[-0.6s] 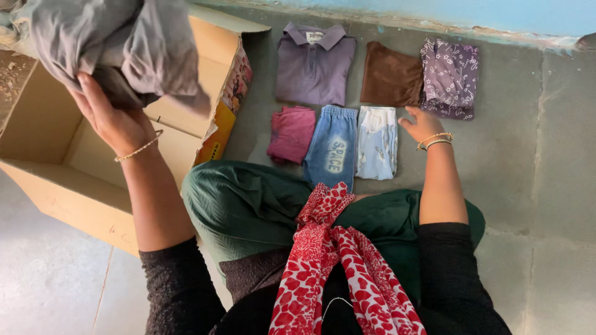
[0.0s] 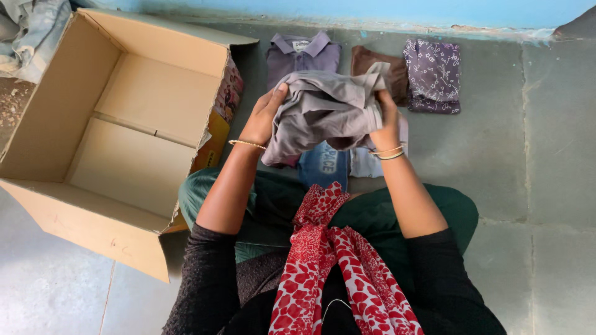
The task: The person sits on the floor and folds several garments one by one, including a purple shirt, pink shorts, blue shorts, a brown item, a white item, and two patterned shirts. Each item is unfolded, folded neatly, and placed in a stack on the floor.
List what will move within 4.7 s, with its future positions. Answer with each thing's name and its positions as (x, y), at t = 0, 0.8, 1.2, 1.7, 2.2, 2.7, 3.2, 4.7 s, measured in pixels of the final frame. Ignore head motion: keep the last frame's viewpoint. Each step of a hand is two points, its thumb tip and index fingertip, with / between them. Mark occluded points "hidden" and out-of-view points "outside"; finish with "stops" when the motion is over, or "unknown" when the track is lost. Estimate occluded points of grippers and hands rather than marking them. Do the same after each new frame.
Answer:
grey-mauve shirt with leaf print: (326, 110) (329, 131) (357, 129) (346, 126) (349, 125) (354, 122) (339, 90) (373, 85)
left hand: (283, 86)/(300, 85) (243, 88)/(246, 93) (215, 90)/(219, 109) (271, 147)/(267, 138) (292, 139)/(282, 128) (298, 117)/(294, 116) (253, 90)/(257, 73) (220, 48)/(227, 36)
right hand: (366, 99)/(364, 82) (406, 138)/(406, 124) (511, 92)/(512, 84) (412, 77)/(418, 64) (411, 139)/(429, 136) (446, 118)/(443, 125) (495, 29)/(479, 23) (563, 41)/(573, 26)

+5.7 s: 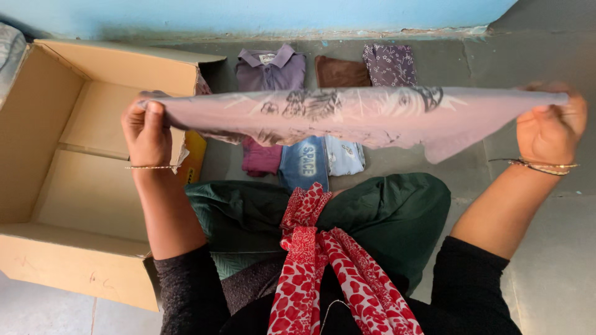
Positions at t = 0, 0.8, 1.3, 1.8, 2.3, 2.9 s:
grey-mauve shirt with leaf print: (354, 114) (297, 105) (328, 164) (388, 125) (437, 92) (412, 128)
left hand: (161, 103)/(167, 103) (302, 124)/(310, 128) (294, 165)/(297, 142) (309, 113)/(307, 101) (381, 108)/(388, 96) (373, 123)/(370, 113)
right hand: (538, 108)/(534, 100) (308, 142)/(318, 117) (372, 144)/(365, 134) (454, 99)/(456, 92) (513, 99)/(515, 92) (461, 126)/(468, 116)

